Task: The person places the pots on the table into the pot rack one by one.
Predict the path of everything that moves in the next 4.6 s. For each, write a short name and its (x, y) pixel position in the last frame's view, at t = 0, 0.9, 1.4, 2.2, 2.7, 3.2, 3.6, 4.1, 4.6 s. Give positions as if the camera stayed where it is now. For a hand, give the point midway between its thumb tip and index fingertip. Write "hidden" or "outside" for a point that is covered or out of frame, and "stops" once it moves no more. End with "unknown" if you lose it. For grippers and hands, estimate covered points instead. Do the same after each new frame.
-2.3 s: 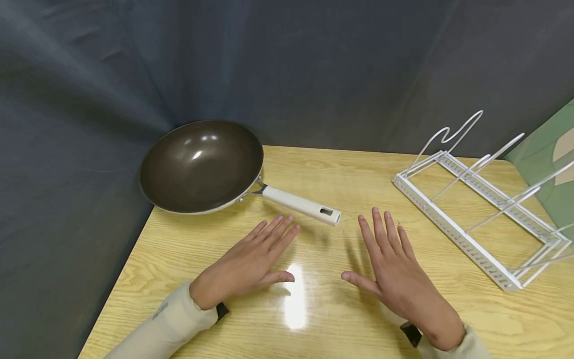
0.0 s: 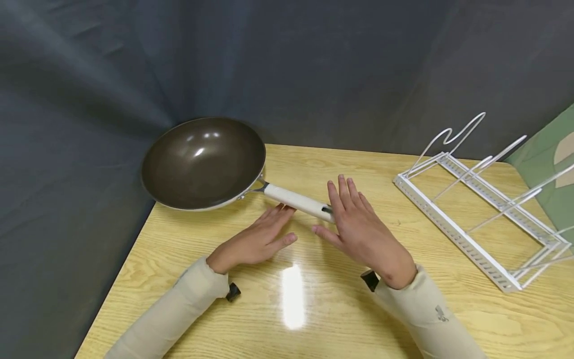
left hand: (300, 220) (292, 204) (288, 195) (284, 180) (283, 173) (283, 173) (283, 177) (282, 181) (278, 186)
right hand: (329, 207) (323, 204) (316, 200) (307, 211) (309, 207) (311, 206) (311, 220) (306, 228) (305, 231)

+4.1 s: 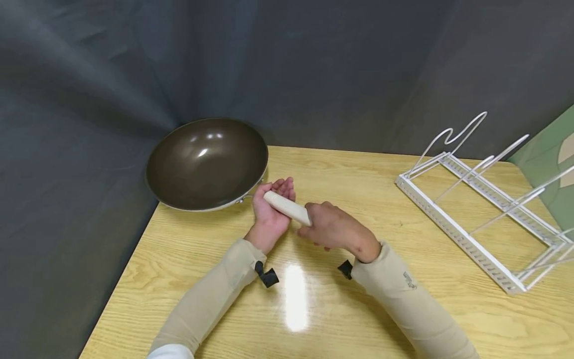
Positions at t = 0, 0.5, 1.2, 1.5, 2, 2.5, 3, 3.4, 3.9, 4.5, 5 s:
wok with dark interior and white handle: (208, 166) (209, 166) (206, 170) (205, 170) (204, 173) (203, 173) (200, 168) (200, 163) (195, 158) (193, 140) (193, 124)
left hand: (283, 182) (279, 187) (280, 196) (280, 198) (280, 203) (279, 204) (279, 203) (279, 201) (277, 201) (280, 197) (284, 193)
right hand: (307, 229) (306, 232) (305, 237) (305, 241) (302, 246) (301, 247) (300, 245) (300, 244) stops

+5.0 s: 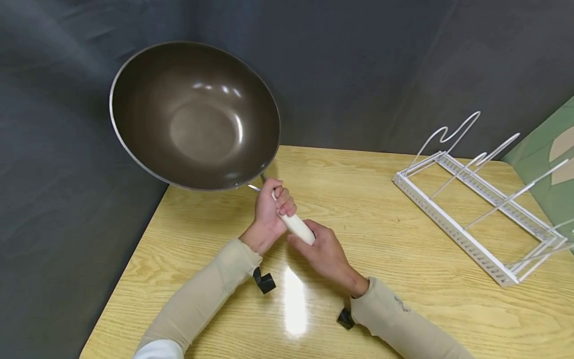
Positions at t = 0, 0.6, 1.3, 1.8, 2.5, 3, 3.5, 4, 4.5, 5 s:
wok with dark interior and white handle: (199, 122) (207, 107) (216, 96) (231, 87) (272, 78) (300, 75) (328, 75) (349, 75) (386, 73) (427, 69)
left hand: (286, 188) (295, 187) (305, 187) (318, 185) (342, 186) (359, 188) (371, 192) (378, 198) (389, 203) (405, 200)
right hand: (298, 234) (305, 239) (313, 240) (320, 240) (334, 242) (340, 244) (345, 249) (351, 250) (351, 255) (358, 251)

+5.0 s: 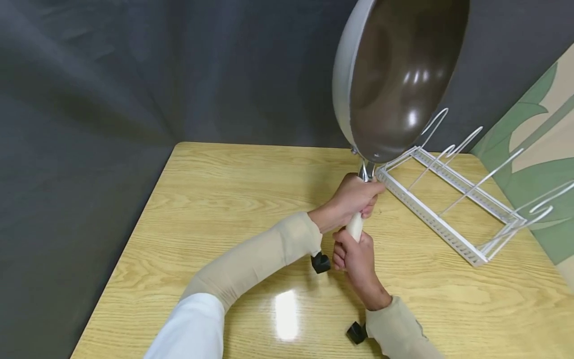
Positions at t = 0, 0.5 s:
wok with dark interior and white handle: (398, 71) (429, 68)

